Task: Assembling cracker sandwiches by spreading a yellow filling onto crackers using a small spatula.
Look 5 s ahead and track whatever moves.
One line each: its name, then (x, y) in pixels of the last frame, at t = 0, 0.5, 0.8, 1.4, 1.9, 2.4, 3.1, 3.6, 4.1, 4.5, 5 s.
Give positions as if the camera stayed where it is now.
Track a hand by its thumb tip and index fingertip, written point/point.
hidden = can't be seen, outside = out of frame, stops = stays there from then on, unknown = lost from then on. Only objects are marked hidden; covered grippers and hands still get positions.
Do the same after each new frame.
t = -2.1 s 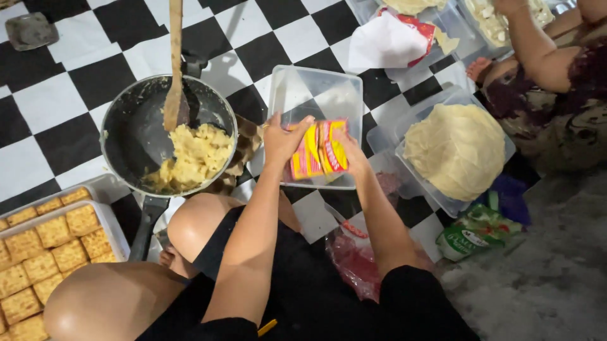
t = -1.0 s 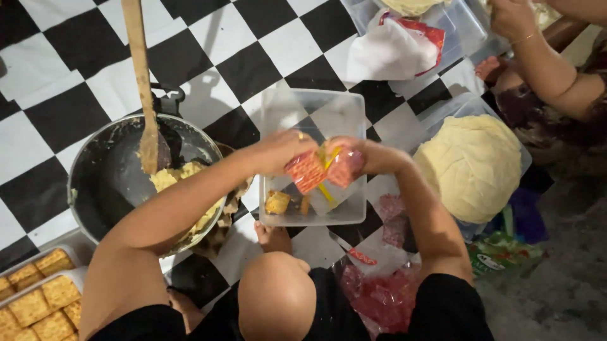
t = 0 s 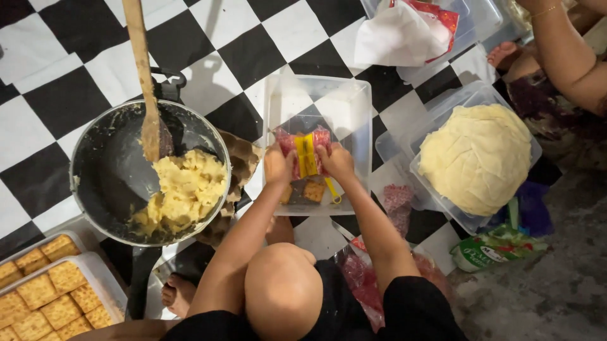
red and yellow cracker packet: (304, 154) (309, 154) (309, 158) (316, 150) (320, 153) (325, 155) (325, 203) (337, 186) (407, 238) (441, 286) (452, 278)
bunch of square crackers: hidden hidden hidden hidden hidden hidden (309, 195) (297, 153) stops
left hand: (298, 153)/(282, 146) (287, 157)/(286, 160) (291, 158)/(286, 160) (296, 138)/(291, 141) (296, 139)/(290, 142) (301, 139)/(294, 144) (290, 142)/(282, 145) (271, 131)/(282, 138) (219, 171)/(222, 164) (212, 189)/(214, 186) (208, 201)/(209, 196)
right hand: (315, 148)/(330, 155) (332, 147)/(338, 151) (327, 150)/(334, 151) (337, 146)/(340, 148) (342, 146)/(348, 149) (353, 142)/(357, 146) (366, 145)/(371, 149) (362, 152)/(355, 152) (407, 227)/(390, 224) (466, 261)/(467, 270) (321, 174)/(323, 171)

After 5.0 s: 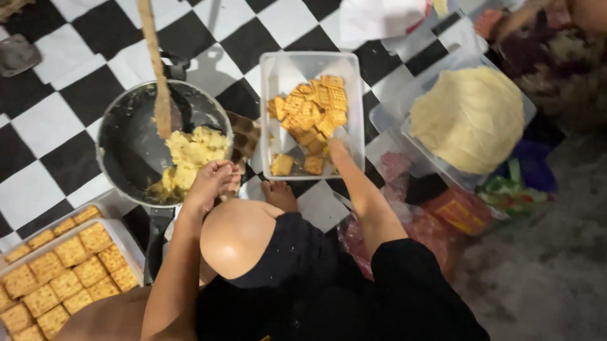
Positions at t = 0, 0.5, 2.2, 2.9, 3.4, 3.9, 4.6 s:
small yellow spatula: (325, 152) (328, 137) (295, 36) (312, 71) (180, 191) (176, 116) (216, 117)
square cracker: hidden hidden hidden hidden hidden (193, 166) (178, 174)
left hand: (230, 165)/(231, 163) (122, 209)/(126, 202) (134, 128)/(113, 120) (225, 159)/(207, 144) (187, 160)/(211, 153) (193, 172)/(183, 166) (171, 173)/(173, 176)
right hand: (332, 147)/(334, 144) (343, 140)/(346, 137) (310, 59)/(319, 56) (311, 92)/(324, 91) (219, 179)/(215, 168) (224, 102)/(225, 104) (238, 105)/(253, 97)

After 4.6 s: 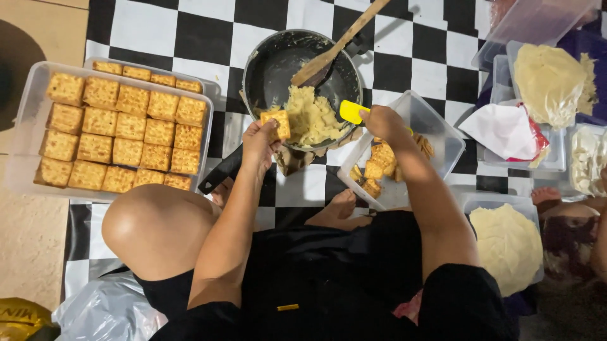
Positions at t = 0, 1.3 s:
small yellow spatula: (355, 113) (319, 143)
square cracker: (275, 125) (236, 127)
left hand: (272, 121)/(269, 123) (238, 133)/(230, 130)
right hand: (361, 115)/(372, 118) (321, 139)/(325, 143)

